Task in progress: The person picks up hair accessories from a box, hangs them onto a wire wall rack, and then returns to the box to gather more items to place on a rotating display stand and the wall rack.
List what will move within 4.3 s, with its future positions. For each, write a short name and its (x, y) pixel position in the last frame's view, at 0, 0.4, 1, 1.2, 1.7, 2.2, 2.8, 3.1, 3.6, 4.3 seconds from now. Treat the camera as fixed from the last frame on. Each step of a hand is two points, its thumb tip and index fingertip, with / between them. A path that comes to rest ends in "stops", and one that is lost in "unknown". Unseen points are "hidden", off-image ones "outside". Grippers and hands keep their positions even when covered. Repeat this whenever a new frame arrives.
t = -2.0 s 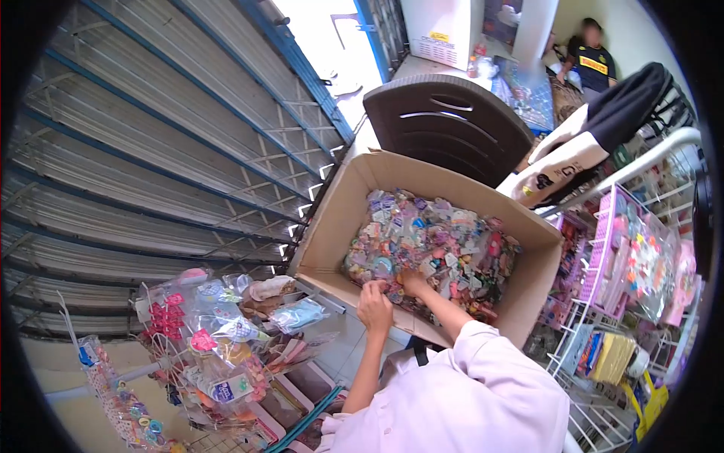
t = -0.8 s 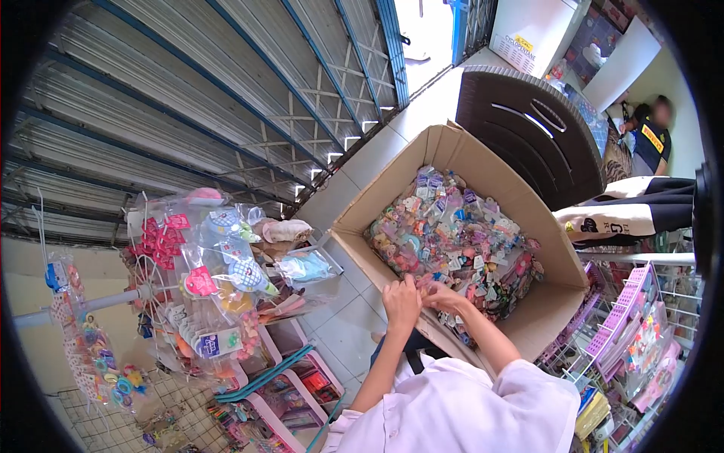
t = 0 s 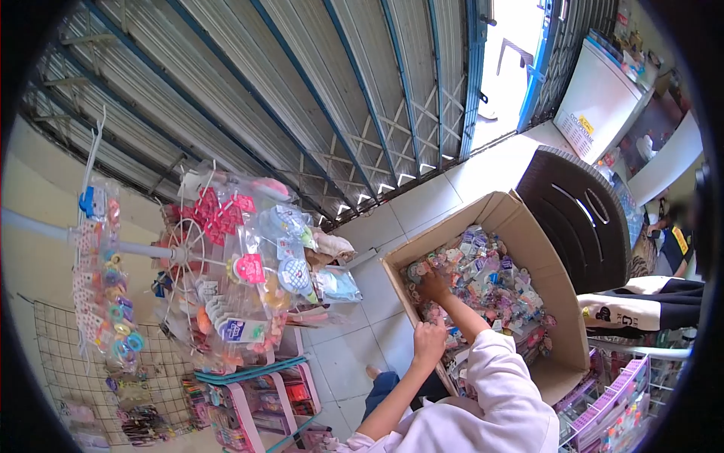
yellow hair accessory pack with pink header: hidden hidden (363, 359) (364, 361) (353, 360) (265, 382) (248, 412) (236, 410) (210, 384) (119, 368)
hair accessory pack with purple header: hidden hidden hidden (487, 319) (468, 316) (433, 310) (183, 384) (130, 368) (91, 332) (96, 326)
left hand: (443, 330)/(439, 328) (441, 333)/(433, 332) (357, 364)/(353, 355) (359, 366)/(355, 356) (344, 366)/(339, 360) (256, 389)/(254, 395) (241, 419)/(239, 423) (228, 418)/(226, 420) (198, 386)/(200, 386) (104, 361)/(107, 362)
right hand: (422, 296)/(418, 285) (453, 311)/(457, 299) (475, 329)/(483, 321) (480, 328)/(487, 320) (454, 319)/(466, 305) (435, 322)/(439, 310) (180, 403)/(177, 388) (135, 390)/(127, 394) (95, 360)/(91, 363) (104, 361)/(95, 359)

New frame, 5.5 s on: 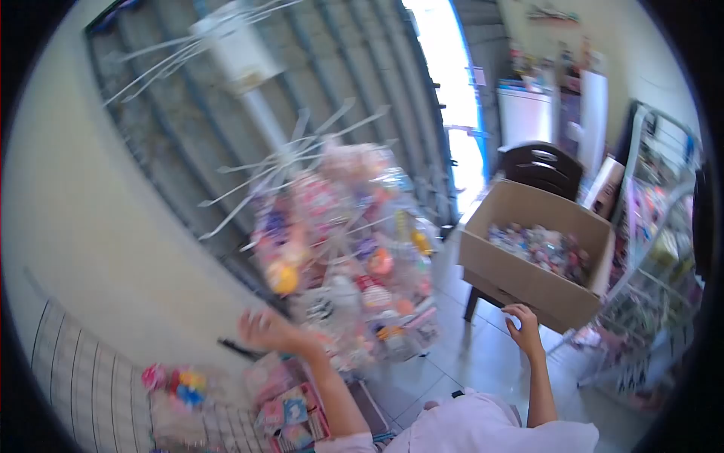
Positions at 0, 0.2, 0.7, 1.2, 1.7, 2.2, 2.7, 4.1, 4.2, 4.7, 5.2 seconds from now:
pink charm with white tag: hidden hidden hidden hidden hidden (530, 245) (525, 242) (478, 230) (465, 237) (421, 312) (413, 280)
small hair clip pack with blue header: hidden hidden hidden hidden hidden hidden hidden (507, 192) (494, 177) (410, 104) (419, 170)
left hand: (264, 311)/(243, 318) (344, 348)/(324, 355) (448, 342)/(430, 342) (522, 226)/(514, 222) (516, 236)/(511, 233) (522, 232)/(528, 245) (522, 238)/(525, 241) (482, 234)/(475, 231) (469, 240)/(465, 238) (423, 317)/(411, 316) (412, 271)/(358, 276)
right hand: (507, 322)/(505, 310) (556, 328)/(565, 309) (570, 297)/(580, 293) (577, 279)/(582, 283) (545, 287)/(550, 288) (534, 242)/(531, 242) (536, 230)/(530, 234) (507, 199)/(503, 200) (491, 185)/(488, 188) (401, 114)/(386, 111) (415, 179)/(393, 168)

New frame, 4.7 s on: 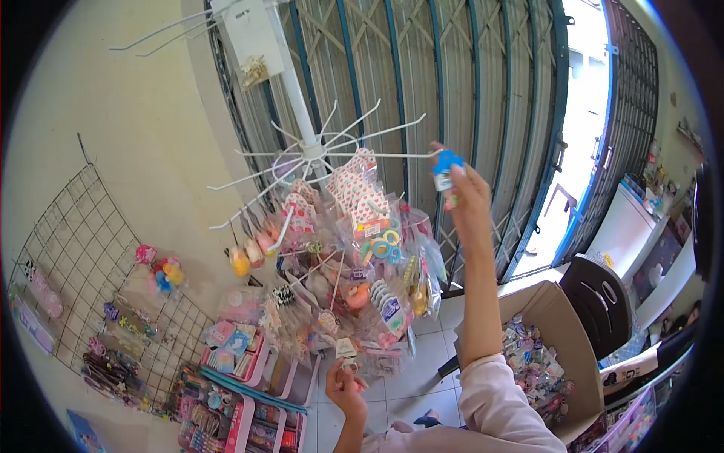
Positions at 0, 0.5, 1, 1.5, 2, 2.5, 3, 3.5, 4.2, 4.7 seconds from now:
pink charm with white tag: (351, 364) (291, 362) (434, 217) (420, 222) (407, 229) (297, 337) (230, 444) (187, 434) (164, 418) hidden
small hair clip pack with blue header: (446, 178) (387, 273) (446, 178) (450, 153) (405, 165) (348, 180) hidden hidden hidden hidden
left hand: (347, 369)/(341, 360) (283, 359)/(258, 322) (407, 212)/(408, 193) (400, 210)/(405, 194) (384, 224)/(384, 205) (277, 337)/(277, 324) (221, 447)/(222, 444) (204, 446)/(201, 442) (192, 438)/(187, 441) (215, 428)/(206, 425)
right hand: (452, 173)/(443, 157) (393, 271)/(378, 242) (452, 173)/(439, 177) (451, 144)/(440, 155) (408, 155)/(407, 172) (354, 334)/(354, 330) (233, 442)/(233, 443) (180, 432)/(179, 431) (163, 417)/(162, 417) (226, 413)/(229, 413)

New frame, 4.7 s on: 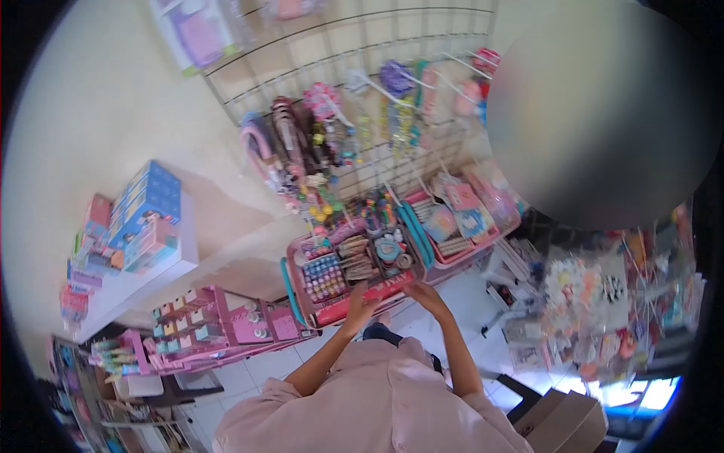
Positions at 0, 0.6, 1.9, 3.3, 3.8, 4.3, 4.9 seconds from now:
blue mirror and comb pack with cow-print header: hidden hidden (556, 446) outside outside outside (586, 440)
left hand: (382, 299)/(367, 282) (482, 392)/(489, 373) (552, 449)/(553, 443) outside/(558, 452) outside/(569, 452) outside/(570, 451) (589, 436)/(589, 433)
right hand: (408, 290)/(406, 288) outside outside outside outside unknown

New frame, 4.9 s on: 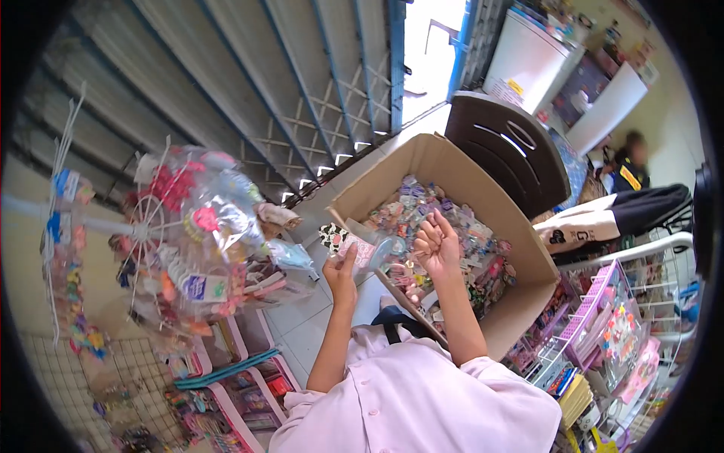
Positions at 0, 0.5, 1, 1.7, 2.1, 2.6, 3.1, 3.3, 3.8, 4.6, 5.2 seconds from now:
blue mirror and comb pack with cow-print header: (361, 248) (243, 384) outside outside outside outside outside outside hidden hidden hidden
beaded accessory with pink header: (412, 270) (213, 370) (209, 443) (168, 438) (128, 437) (122, 440) (123, 437) (122, 439) stops
left hand: (350, 249)/(349, 246) (230, 367)/(237, 373) outside outside outside outside stops
right hand: (439, 210)/(438, 223) (212, 348)/(220, 355) (209, 437)/(197, 428) (160, 440)/(161, 440) (127, 442)/(119, 441) (125, 446)/(116, 447) (127, 445)/(116, 442) (125, 447)/(114, 444) (133, 451)/(129, 451) unknown

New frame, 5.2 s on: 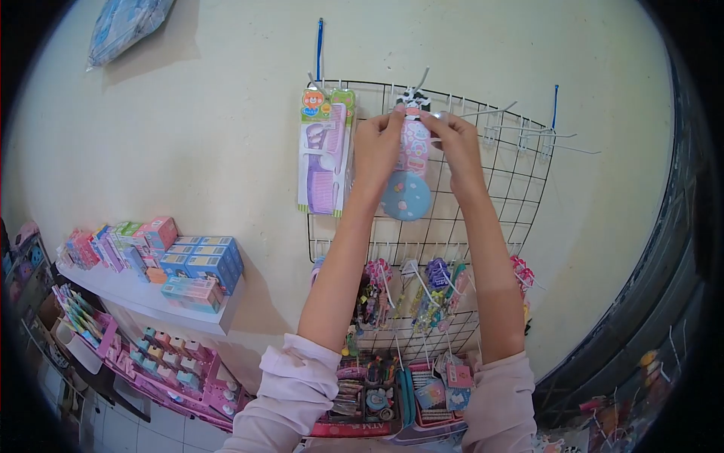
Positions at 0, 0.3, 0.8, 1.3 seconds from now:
left hand: (398, 108)/(405, 129) (395, 161)/(376, 132) (516, 337)/(502, 309) unknown
right hand: (427, 116)/(426, 132) (434, 161)/(447, 155) outside unknown

